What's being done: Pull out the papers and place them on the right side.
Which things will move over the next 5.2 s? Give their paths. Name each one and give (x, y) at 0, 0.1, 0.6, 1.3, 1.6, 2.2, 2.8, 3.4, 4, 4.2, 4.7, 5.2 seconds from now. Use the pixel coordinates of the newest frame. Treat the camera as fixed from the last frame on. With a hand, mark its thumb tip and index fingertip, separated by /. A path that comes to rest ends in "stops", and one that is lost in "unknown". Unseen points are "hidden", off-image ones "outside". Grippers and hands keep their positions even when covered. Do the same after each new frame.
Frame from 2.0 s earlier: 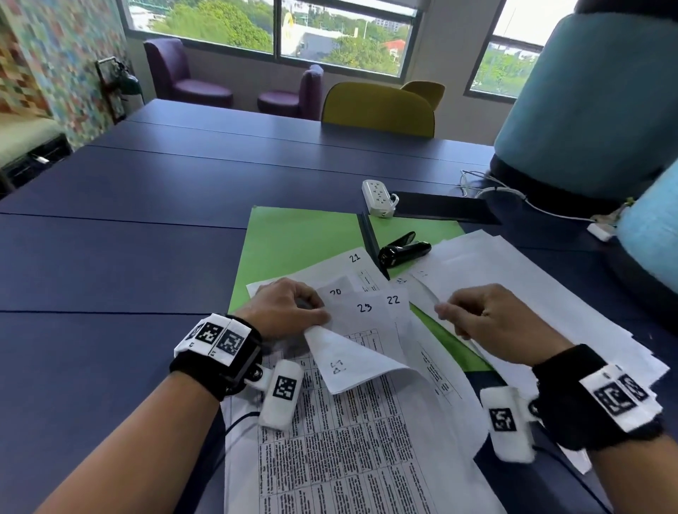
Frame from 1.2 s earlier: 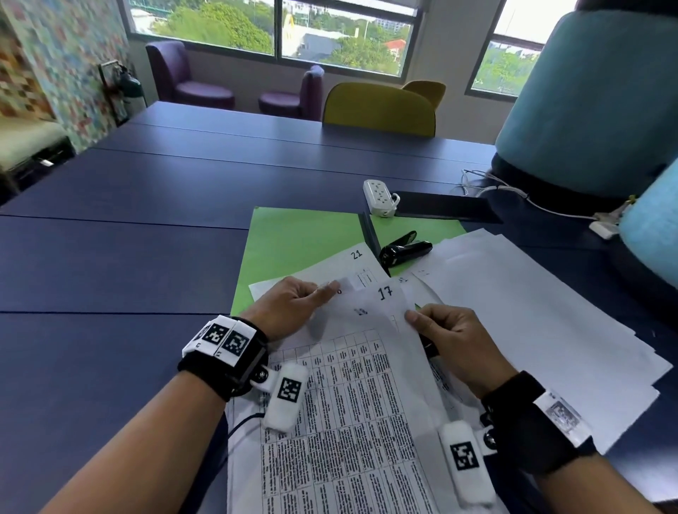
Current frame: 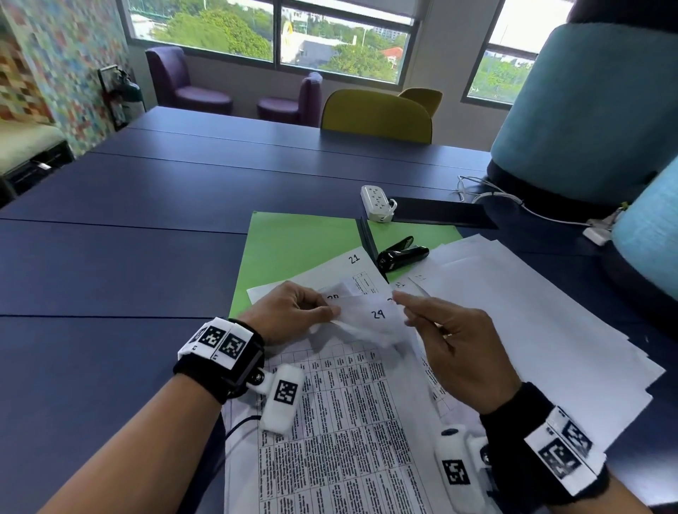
printed sheet numbered 17: hidden hidden hidden hidden (385, 312) (435, 374) (468, 399) (474, 296) (516, 333) (531, 314) (531, 323) (531, 323)
printed sheet numbered 18: (337, 424) (335, 423) (335, 424) (336, 425) (337, 423) (346, 423) (348, 418) (348, 418) (348, 418) (348, 418) (351, 419) (396, 419)
printed sheet numbered 24: (373, 318) (371, 319) (371, 319) (372, 316) hidden hidden hidden hidden (416, 318) stops
left hand: (340, 309)/(339, 321) (338, 313)/(336, 321) (337, 320)/(335, 322) (339, 317)/(334, 324) (344, 300)/(337, 322) (332, 306)/(328, 318) (332, 306)/(326, 319) (331, 307)/(326, 318) (331, 305)/(325, 318) (331, 306)/(323, 320) (332, 306)/(326, 319) (330, 303)/(320, 321)
right hand: (409, 314)/(393, 296) (397, 329)/(388, 314) (391, 335)/(393, 314) (387, 339)/(383, 336) (395, 305)/(396, 321) (457, 283)/(454, 299) (523, 353)/(528, 360) (519, 245)/(528, 258) (483, 281)/(482, 280) (451, 311)/(473, 326) (398, 352)/(428, 366) (429, 353)/(446, 365)

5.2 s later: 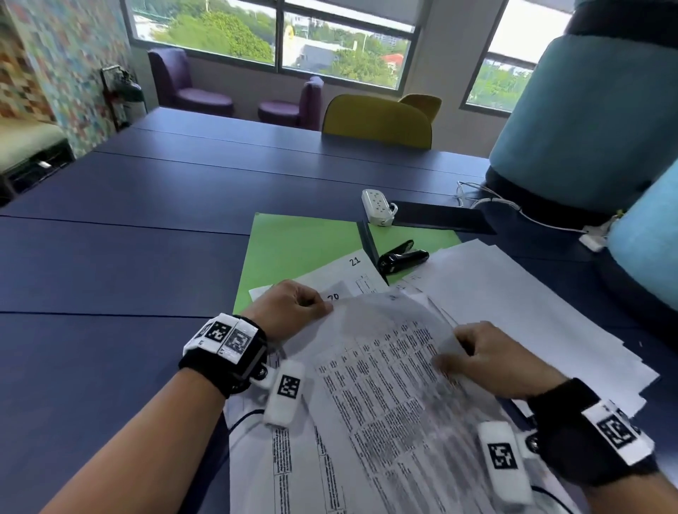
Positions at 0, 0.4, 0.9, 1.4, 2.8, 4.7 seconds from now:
printed sheet numbered 18: (397, 419) (541, 249) (523, 327) (520, 332) stops
printed sheet numbered 19: hidden hidden hidden hidden (343, 299) (549, 221)
printed sheet numbered 24: (417, 320) (417, 320) (417, 320) (374, 420) (374, 419) (379, 426)
left hand: (332, 304)/(323, 322) (334, 302)/(323, 323) (333, 304)/(327, 320) (331, 288)/(329, 318) (343, 297)/(319, 318) (320, 308)/(324, 319)
right hand: (429, 355)/(446, 367) (601, 180)/(599, 193) (445, 316)/(462, 321) (406, 358)/(398, 356) (415, 292)/(381, 331) (573, 179)/(580, 203)

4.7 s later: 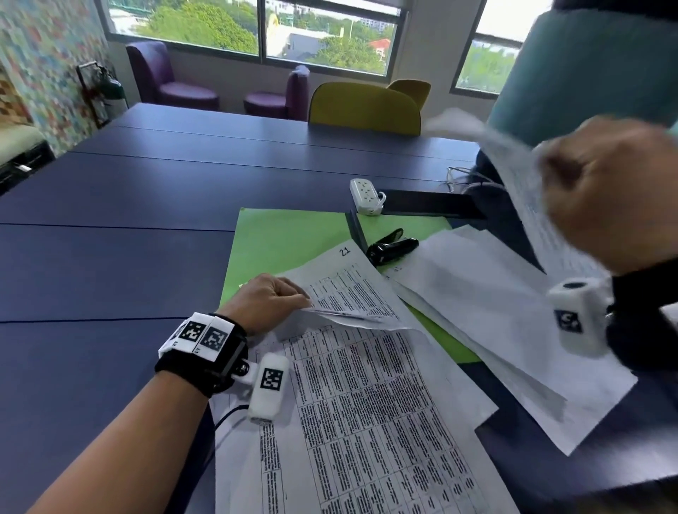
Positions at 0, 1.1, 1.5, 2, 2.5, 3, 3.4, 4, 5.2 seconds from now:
printed sheet numbered 18: (498, 313) (498, 313) (498, 313) (515, 327) (515, 321) (510, 324) (495, 340) (495, 340) hidden
printed sheet numbered 19: (530, 201) (473, 257) (500, 248) stops
printed sheet numbered 24: (371, 419) (370, 406) (373, 417) (378, 418) (378, 422) (376, 419) (370, 413) (360, 400) (366, 397)
left hand: (308, 302)/(311, 314) (310, 302)/(310, 310) (309, 301)/(312, 307) (312, 302)/(313, 306) (310, 301)/(313, 307) (310, 301)/(311, 306) (313, 304)/(312, 308) (312, 308)/(312, 309) (318, 286)/(309, 310)
right hand: (557, 157)/(565, 182) (473, 271)/(507, 275) (485, 181)/(505, 187) (551, 304)/(575, 326) (564, 317)/(567, 306) (525, 324)/(540, 327) (458, 253)/(460, 236) (426, 260)/(445, 259) (395, 256)/(405, 268)

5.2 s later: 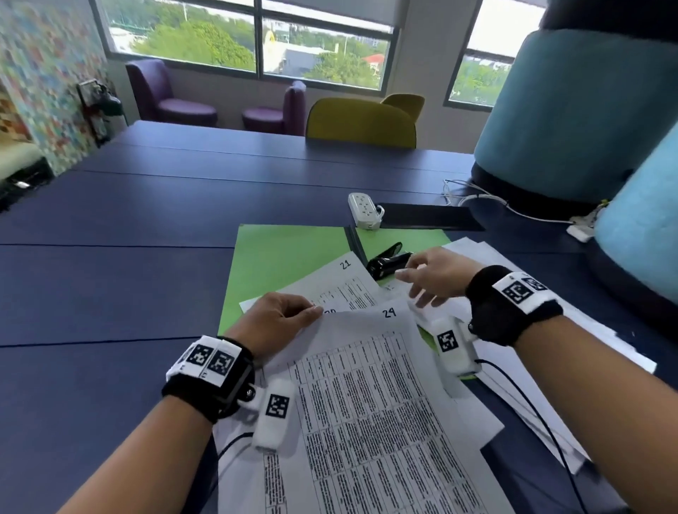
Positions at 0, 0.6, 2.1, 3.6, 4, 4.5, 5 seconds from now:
printed sheet numbered 20: hidden hidden (321, 326) (362, 323) (477, 288) (533, 350) (532, 343)
printed sheet numbered 24: (371, 419) (359, 420) (356, 449) (367, 442) (367, 434) stops
left hand: (320, 305)/(312, 329) (319, 309)/(324, 313) (332, 338)/(329, 317) (313, 308)/(309, 333) (307, 287)/(308, 322) (318, 298)/(288, 330) (315, 294)/(282, 323)
right hand: (397, 272)/(406, 285) (374, 320)/(369, 319) (367, 353)/(366, 343) (399, 297)/(407, 313) (513, 203)/(520, 217) (479, 293)/(477, 293) (412, 311)/(458, 335)

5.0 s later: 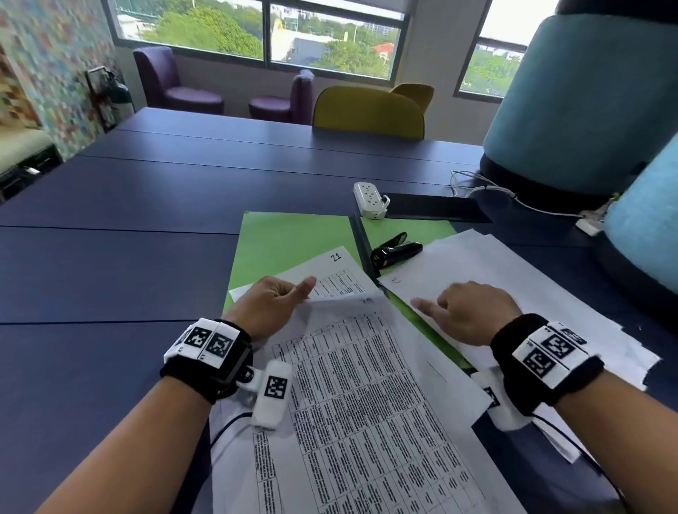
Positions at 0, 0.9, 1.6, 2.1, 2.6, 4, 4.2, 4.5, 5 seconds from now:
printed sheet numbered 21: (333, 279) (329, 271) (525, 209) (515, 308) (529, 312) stops
printed sheet numbered 22: hidden (365, 294) hidden hidden (369, 299) (367, 316) (376, 318) (374, 331) (378, 319)
printed sheet numbered 23: hidden (342, 303) hidden hidden hidden (337, 341) (346, 341) (353, 343) (346, 339)
printed sheet numbered 24: (366, 413) (363, 412) (367, 408) (367, 416) (365, 419) (366, 434) stops
left hand: (317, 278)/(283, 306) (327, 315)/(315, 316) (316, 298)/(307, 295) (319, 302)/(322, 306) (323, 289)/(298, 320) (320, 310)/(314, 304) (321, 310)/(310, 305) (321, 316)/(299, 302) (316, 315)/(293, 319)
right hand: (414, 298)/(459, 322) (371, 292)/(379, 311) (547, 177)/(542, 180) (486, 323)/(489, 333) (432, 320)/(451, 326) (402, 280)/(406, 301) (419, 274)/(420, 293) (400, 304)/(406, 311) (407, 292)/(423, 318)

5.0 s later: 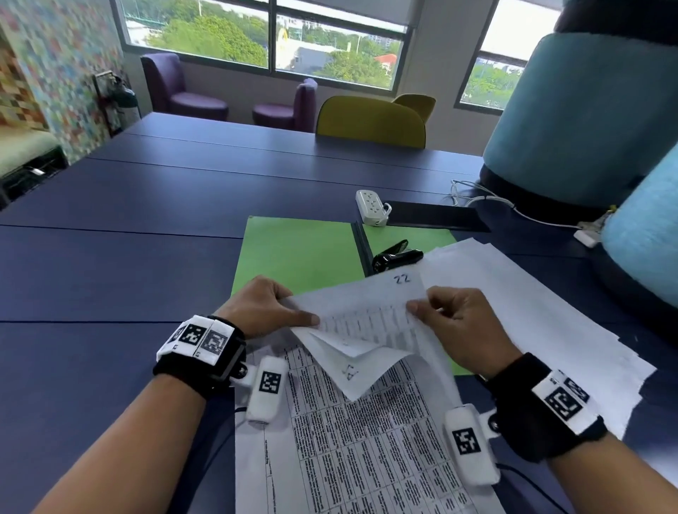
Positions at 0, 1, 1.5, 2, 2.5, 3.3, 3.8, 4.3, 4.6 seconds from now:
printed sheet numbered 22: (381, 323) (540, 306) (519, 319) (539, 318) (539, 318) (539, 318) (539, 318) hidden hidden
printed sheet numbered 23: (347, 343) hidden hidden (357, 322) (353, 328) (433, 339) (481, 286) (540, 308) (522, 324)
printed sheet numbered 24: (366, 435) (367, 417) (365, 418) (364, 424) (359, 430) (377, 417) (384, 416) stops
left hand: (318, 319)/(296, 322) (318, 307)/(293, 329) (318, 306)/(290, 331) (320, 318)/(315, 326) (317, 326)/(312, 330) (321, 328)/(306, 331) (316, 319)/(307, 326) stops
right hand: (408, 298)/(424, 324) (474, 273)/(476, 278) (462, 313)/(460, 309) (382, 323)/(386, 329) (358, 325)/(362, 340) (433, 312)/(447, 334) (519, 235)/(527, 246) (480, 294)/(481, 296) (477, 316)/(469, 314)

